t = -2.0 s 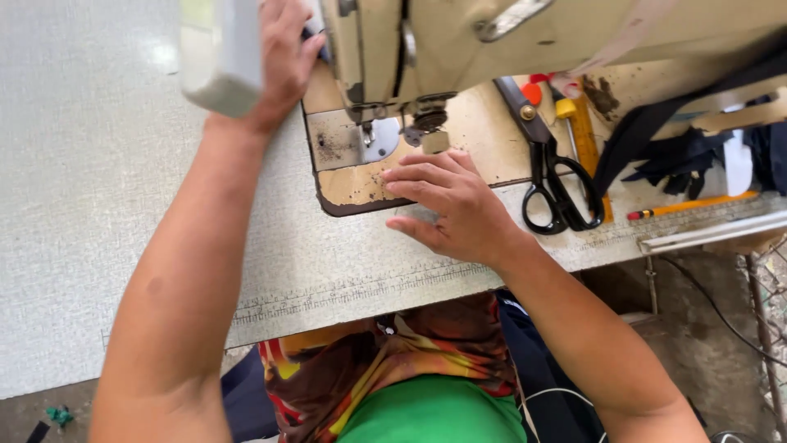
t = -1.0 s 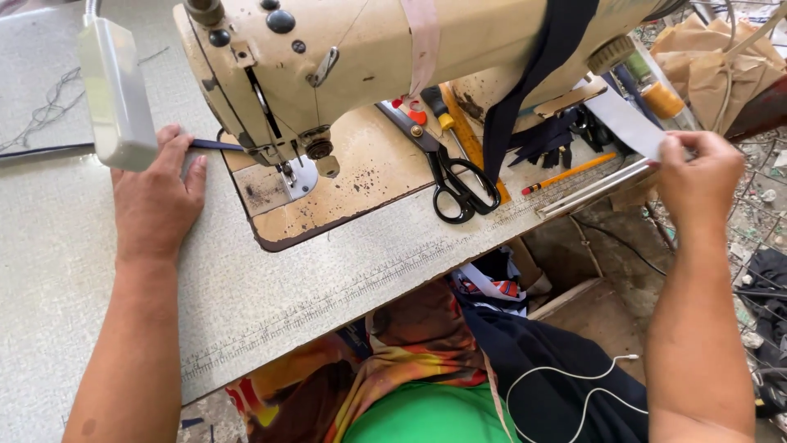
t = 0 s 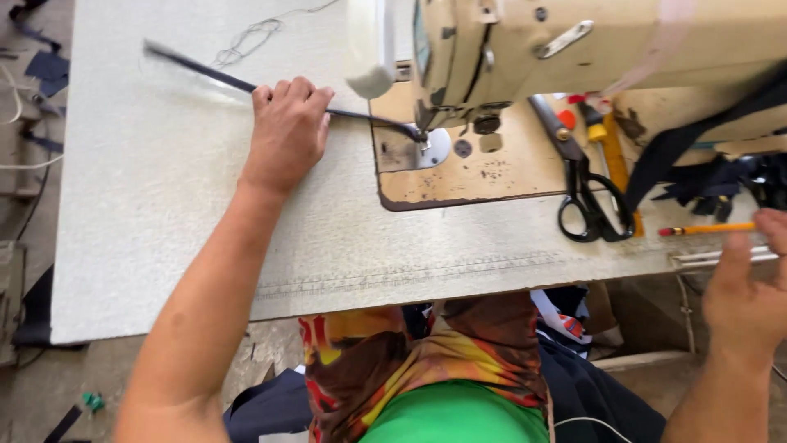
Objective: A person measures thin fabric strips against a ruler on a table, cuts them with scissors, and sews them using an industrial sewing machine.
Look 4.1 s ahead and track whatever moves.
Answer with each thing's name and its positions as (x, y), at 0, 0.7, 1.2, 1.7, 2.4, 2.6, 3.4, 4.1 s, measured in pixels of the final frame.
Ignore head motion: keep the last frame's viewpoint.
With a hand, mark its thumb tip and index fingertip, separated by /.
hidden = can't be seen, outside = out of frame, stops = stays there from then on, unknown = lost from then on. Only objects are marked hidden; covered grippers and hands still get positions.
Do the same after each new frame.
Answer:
long dark navy fabric strip: (277, 96) (429, 250) (444, 241) (444, 241) (435, 246) (424, 248) (443, 233) (422, 229)
left hand: (322, 118)/(329, 100) (423, 236)/(417, 233) (414, 188)/(419, 155) (412, 182)/(423, 155) (415, 188)/(420, 159) (414, 187)/(421, 159) (415, 193)/(420, 166) (417, 189)/(419, 159)
right hand: (721, 232)/(736, 217) (439, 244)/(425, 206) (442, 229)/(429, 194) (441, 229)/(431, 193) (437, 248)/(426, 195) (437, 246)/(425, 192) (436, 248)/(428, 199) (436, 251)/(422, 196)

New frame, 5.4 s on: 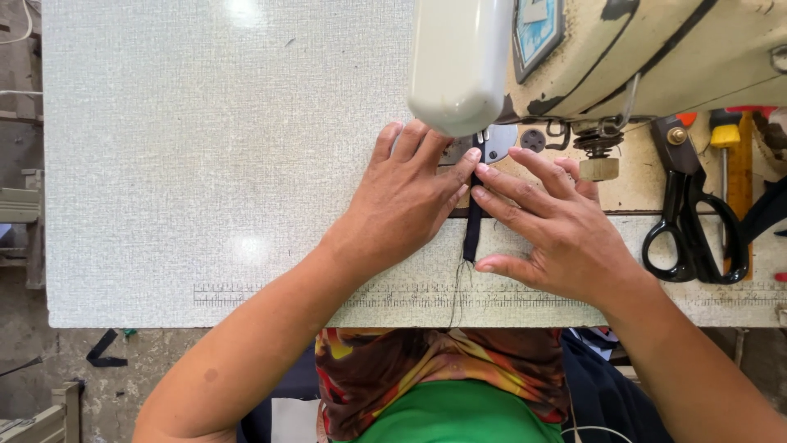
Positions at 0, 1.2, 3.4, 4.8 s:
long dark navy fabric strip: (475, 209) (475, 154) (187, 94) (339, 312)
left hand: (463, 190)/(473, 151) (467, 188)/(471, 152) (292, 102)/(263, 124) (326, 325)/(310, 350)

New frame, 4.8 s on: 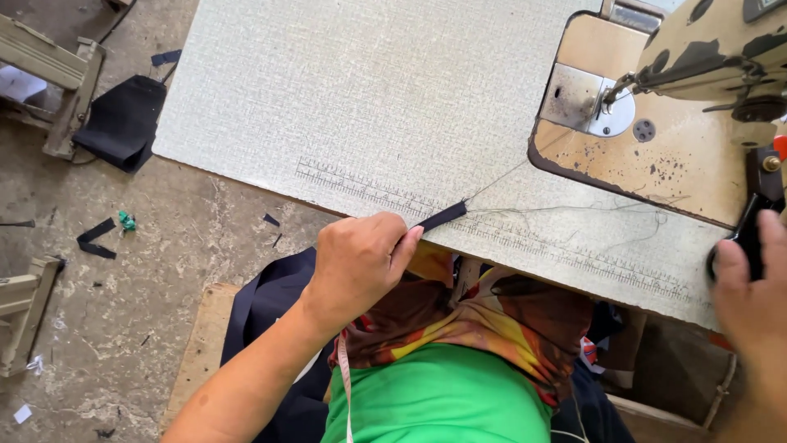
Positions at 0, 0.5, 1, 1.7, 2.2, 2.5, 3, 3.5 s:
long dark navy fabric strip: (433, 221) (434, 223) (436, 220) (434, 234) (430, 252) (449, 292) (435, 288) (420, 292)
black tailor's scissors: (762, 207) (658, 250) (521, 307) (549, 303) (638, 268) (706, 242) stops
left hand: (417, 229)/(393, 248) (420, 230)/(390, 245) (421, 226)/(391, 244) (415, 240)/(389, 253) (413, 264)/(399, 284) (438, 300)/(420, 315) (438, 298)/(419, 326) (429, 292)/(416, 320)

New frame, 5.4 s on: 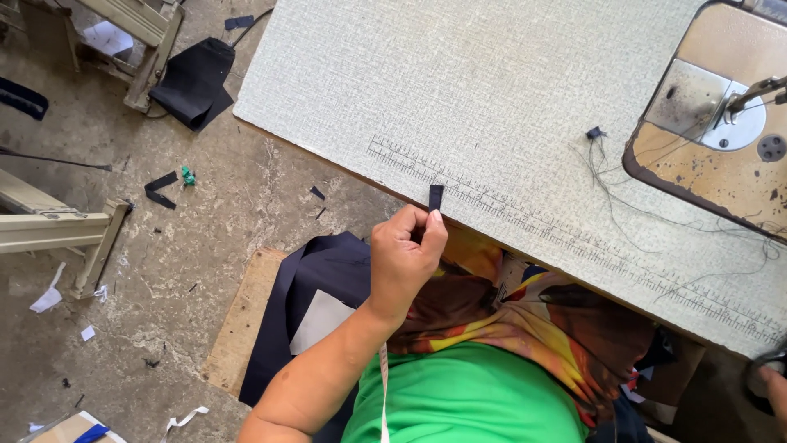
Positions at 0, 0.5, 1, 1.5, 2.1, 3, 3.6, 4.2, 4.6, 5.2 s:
long dark navy fabric strip: (435, 201) (433, 207) (432, 208) (429, 206) (429, 205) (400, 190) (385, 189) (377, 175) (392, 165) (400, 174)
black tailor's scissors: hidden (547, 351) (532, 297) (544, 300) (516, 325) (532, 334) (468, 304) (482, 305) (523, 313) (495, 313)
left hand: (433, 215)/(436, 238) (429, 218)/(433, 244) (426, 220)/(425, 247) (423, 216)/(431, 240) (423, 215)/(428, 239) (379, 190)/(375, 208) (369, 186)/(364, 208) (340, 170)/(334, 181) (358, 154)/(349, 160) (370, 162)/(359, 163)

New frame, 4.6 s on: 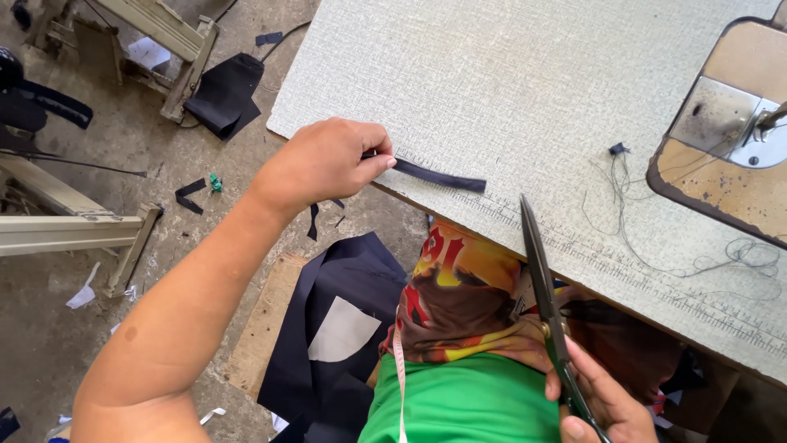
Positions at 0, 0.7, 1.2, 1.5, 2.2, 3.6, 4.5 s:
long dark navy fabric strip: (421, 172) (428, 181) (424, 167) (424, 165) (449, 163) (463, 206) (465, 197)
black tailor's scissors: (550, 322) (523, 320) (522, 319) (521, 320) (524, 332) (501, 315) (528, 319)
left hand: (388, 161)/(379, 167) (399, 169)/(388, 170) (391, 149)/(386, 150) (388, 149)/(382, 151) (411, 175)/(410, 180) (440, 217)/(434, 226) (456, 200)/(449, 196)
right hand: (563, 423)/(564, 344) (557, 411)/(538, 338) (556, 411)/(537, 341) (552, 409)/(535, 339) (547, 432)/(539, 345) (505, 378)/(499, 344) (530, 396)/(523, 366)

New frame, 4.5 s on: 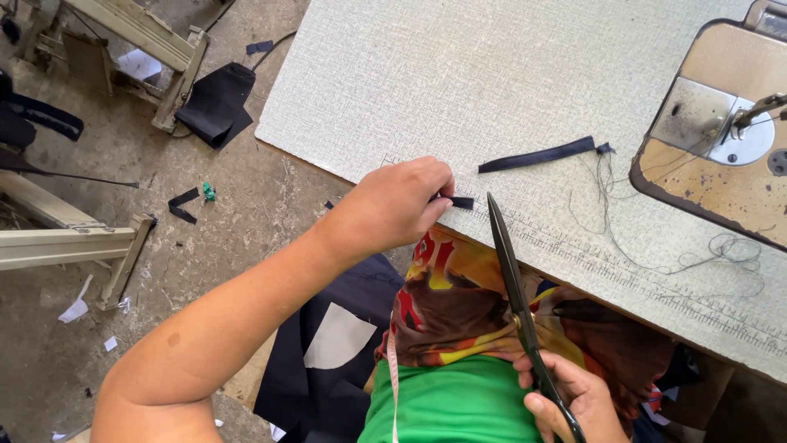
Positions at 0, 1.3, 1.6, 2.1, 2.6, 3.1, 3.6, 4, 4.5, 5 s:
long dark navy fabric strip: (455, 201) (425, 182) (402, 163) (432, 180) (429, 177) (425, 177) (419, 172) (417, 169) (463, 156) (492, 189)
black tailor's scissors: (523, 320) (518, 330) (520, 325) (514, 339) (511, 334) (508, 331) (511, 328) (508, 328) (504, 328) (500, 321)
left hand: (446, 204)/(439, 200) (408, 184)/(408, 183) (369, 151)/(369, 160) (403, 171)/(400, 174) (395, 171)/(391, 173) (390, 167)/(393, 165) (382, 157)/(379, 159) (378, 153)/(371, 157) (411, 181)/(413, 181) (437, 207)/(438, 213)
right hand: (526, 398)/(519, 367) (545, 407)/(515, 397) (549, 401)/(518, 390) (529, 419)/(510, 404) (535, 410)/(505, 402) stops

